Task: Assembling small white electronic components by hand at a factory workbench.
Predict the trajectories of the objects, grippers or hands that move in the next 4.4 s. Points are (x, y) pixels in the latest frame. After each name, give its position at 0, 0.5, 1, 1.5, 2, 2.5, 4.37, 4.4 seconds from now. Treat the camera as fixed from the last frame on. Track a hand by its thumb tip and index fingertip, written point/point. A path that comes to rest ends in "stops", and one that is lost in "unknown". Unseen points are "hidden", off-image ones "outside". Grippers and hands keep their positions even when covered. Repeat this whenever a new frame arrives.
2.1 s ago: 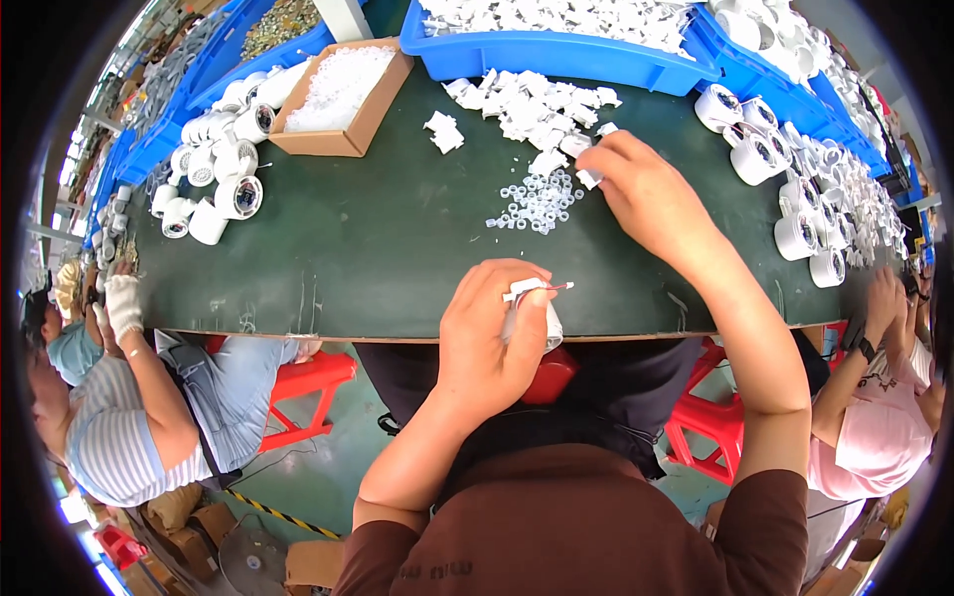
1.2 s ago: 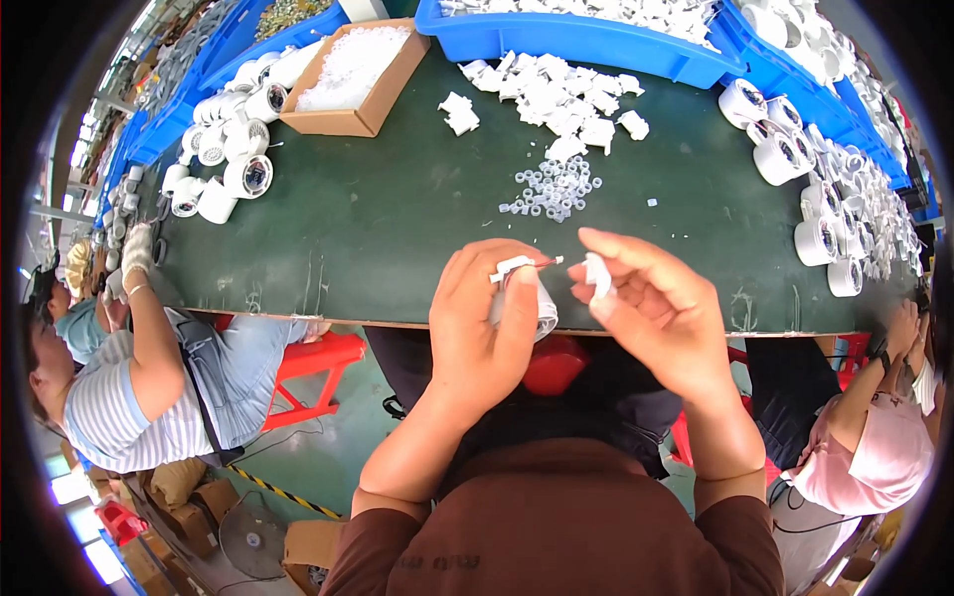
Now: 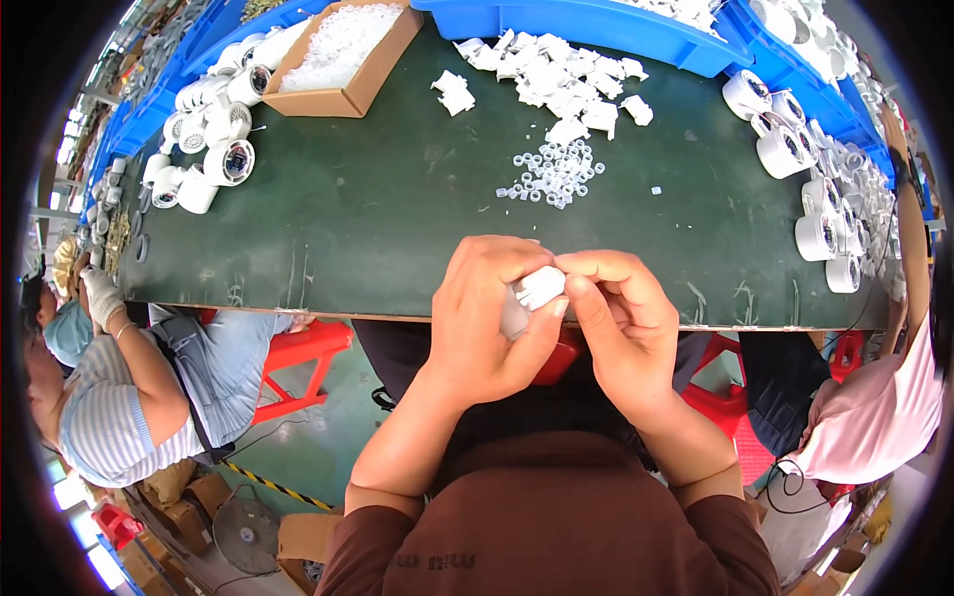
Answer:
white cylindrical housing with wire: (517, 305) (547, 304) (557, 299) (551, 297) (535, 299) (247, 128) stops
white cylindrical housing with wire: (787, 109) (787, 109) (787, 109) (787, 109) (787, 109) (793, 113) (556, 277) (552, 286)
small white plastic cover: (543, 285) (565, 288) (566, 280) (557, 284) (554, 282) hidden hidden hidden
left hand: (552, 296)/(541, 259) (561, 302)/(571, 267) (560, 290)/(565, 266) (561, 290)/(554, 266) (546, 288)/(546, 268) (362, 227)/(339, 189) (549, 301)/(547, 234) (554, 302)/(550, 236)
right hand: (569, 290)/(559, 260) (637, 229)/(635, 219) (601, 277)/(589, 260) (571, 271)/(566, 261) (568, 270)/(556, 260) (765, 103)/(783, 92) (573, 293)/(566, 250) (577, 284)/(570, 255)

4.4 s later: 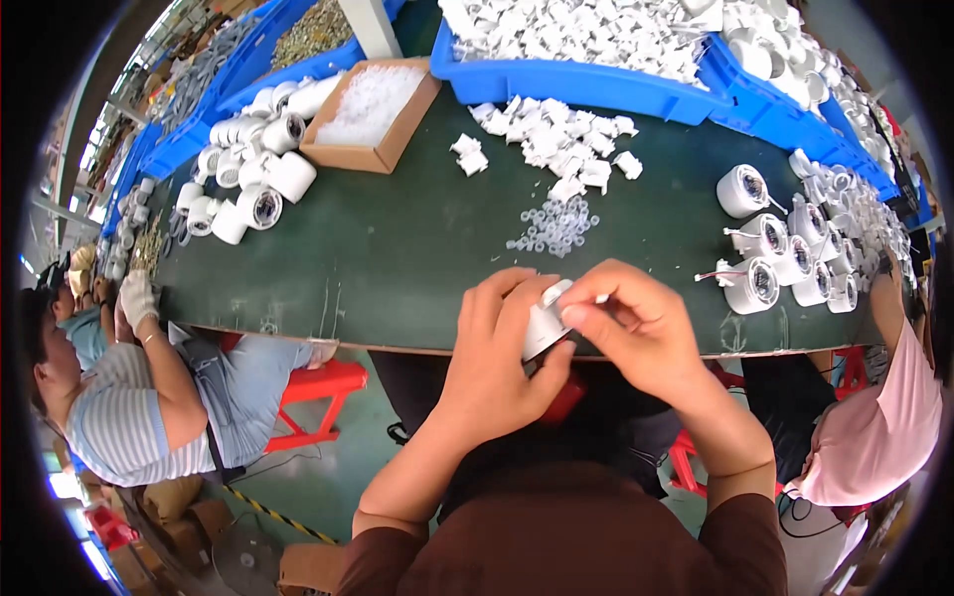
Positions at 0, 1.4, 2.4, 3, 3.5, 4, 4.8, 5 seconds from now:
white cylindrical housing with wire: (544, 323) (502, 344) (520, 321) (531, 323) (512, 332) (517, 339) (513, 338) (509, 338)
small white plastic cover: hidden (568, 192) (550, 313) (542, 315) (536, 323) (546, 318) (532, 324) (533, 320)
left hand: (551, 341)/(545, 284) (532, 322)/(533, 312) (530, 313)/(532, 285) (544, 337)/(541, 294) (538, 335)/(535, 307) (542, 332)/(541, 305) (540, 330)/(528, 307) (538, 326)/(529, 303)
right hand: (569, 324)/(562, 299) (592, 200)/(560, 179) (553, 339)/(546, 290) (544, 347)/(551, 302) (584, 294)/(579, 279) (584, 247)/(588, 243) (543, 312)/(540, 305) (551, 305)/(543, 301)

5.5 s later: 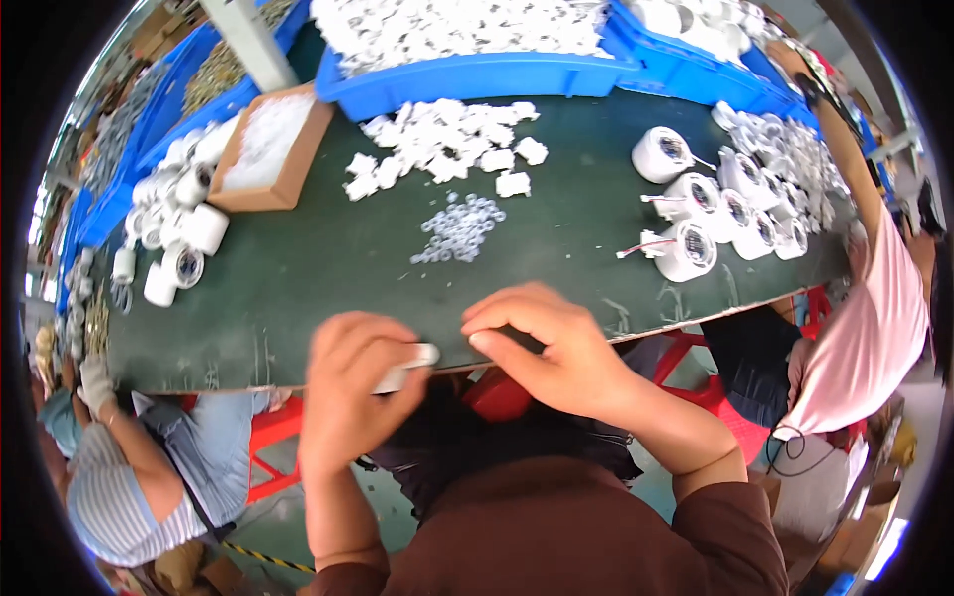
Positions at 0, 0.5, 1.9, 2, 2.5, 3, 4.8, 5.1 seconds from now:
white cylindrical housing with wire: (396, 374) (163, 308) stops
white cylindrical housing with wire: (686, 250) (674, 254) (458, 346) (461, 348) (453, 357) (463, 370) (424, 351) (434, 346)
small white plastic cover: (513, 185) (513, 185) (513, 185) (513, 185) (508, 185) (484, 301) (441, 321) (449, 314)
left hand: (410, 365)/(404, 346) (330, 330)/(299, 293) (468, 333)/(465, 319) (469, 334)/(466, 321) (461, 335)/(462, 329) (463, 341)/(474, 332) (441, 336)/(429, 315) (450, 330)/(443, 309)
right hand: (490, 332)/(487, 324) (654, 275)/(684, 226) (484, 327)/(481, 315) (487, 328)/(484, 320) (523, 192)/(509, 171) (503, 316)/(476, 279) (481, 273)/(469, 261) (483, 160)/(484, 151)

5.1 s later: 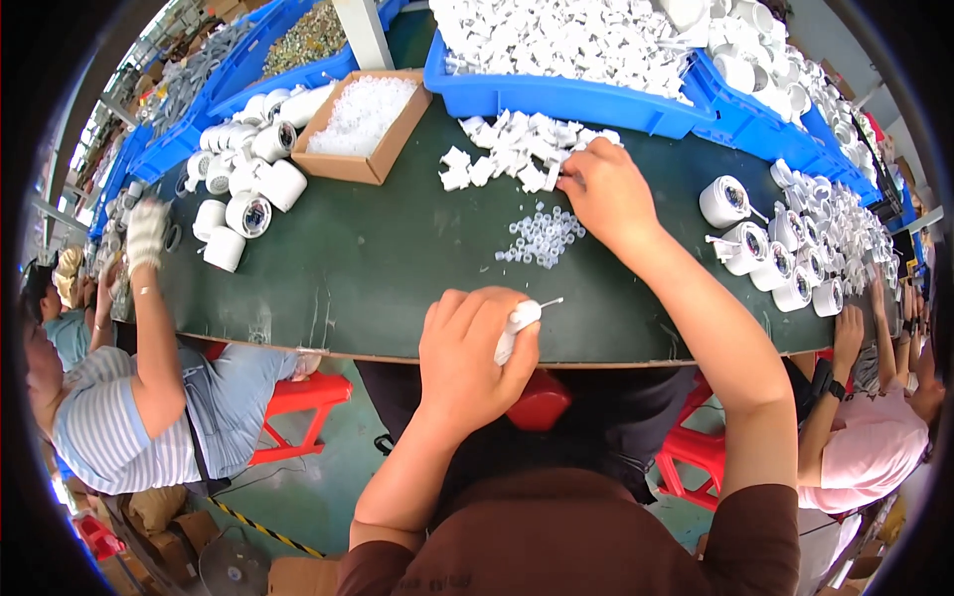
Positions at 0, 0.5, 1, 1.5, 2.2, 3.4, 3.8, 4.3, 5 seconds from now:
white cylindrical housing with wire: (510, 338) (518, 363) (526, 363) (526, 363) (545, 352) (292, 216) stops
white cylindrical housing with wire: (742, 247) (742, 247) (742, 247) (742, 247) (742, 247) (694, 281) (530, 333) (520, 356) (517, 354)
small white plastic cover: (525, 313) (542, 337) (544, 343) (541, 339) (547, 332) hidden hidden hidden hidden
left hand: (522, 328)/(522, 307) (538, 353)/(537, 328) (551, 349)/(547, 326) (545, 348)/(536, 324) (550, 339)/(545, 312) (447, 326)/(420, 278) (549, 350)/(525, 294) (527, 352)/(526, 329) (521, 331)/(524, 329)
right hand: (566, 181)/(569, 172) (565, 285)/(554, 278) (562, 342)/(543, 336) (557, 342)/(543, 332) (560, 325)/(561, 319) (680, 303)/(714, 259) (543, 379)/(561, 306) (546, 356)/(541, 341) (606, 208)/(609, 182)

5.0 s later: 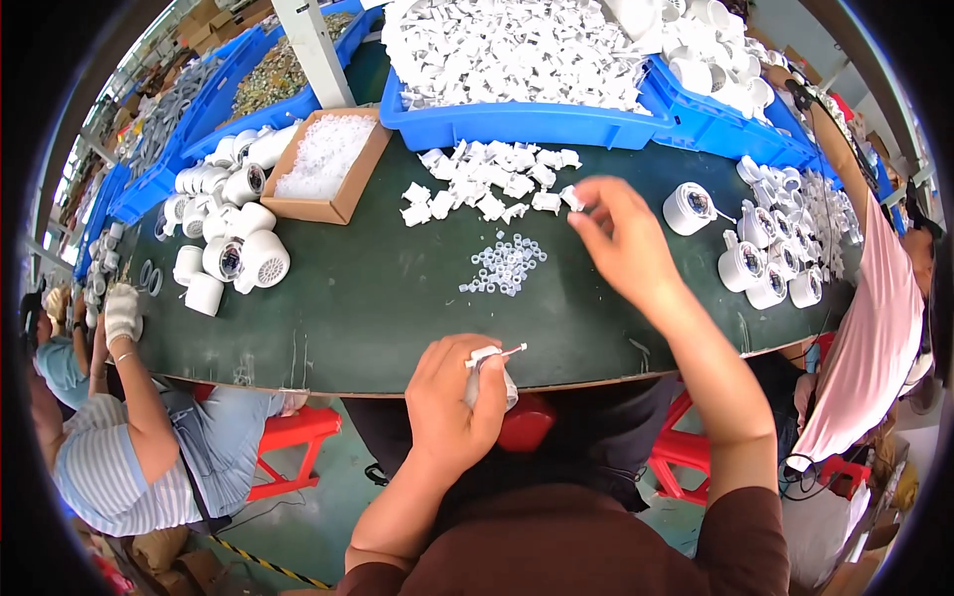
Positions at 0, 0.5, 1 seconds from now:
small white plastic cover: (572, 198) (549, 250) (524, 347)
left hand: (492, 361)/(495, 358) (472, 351)/(498, 353) (478, 355)/(504, 348)
right hand: (571, 228)/(572, 202) (559, 260)/(544, 218) (533, 369)/(509, 335)

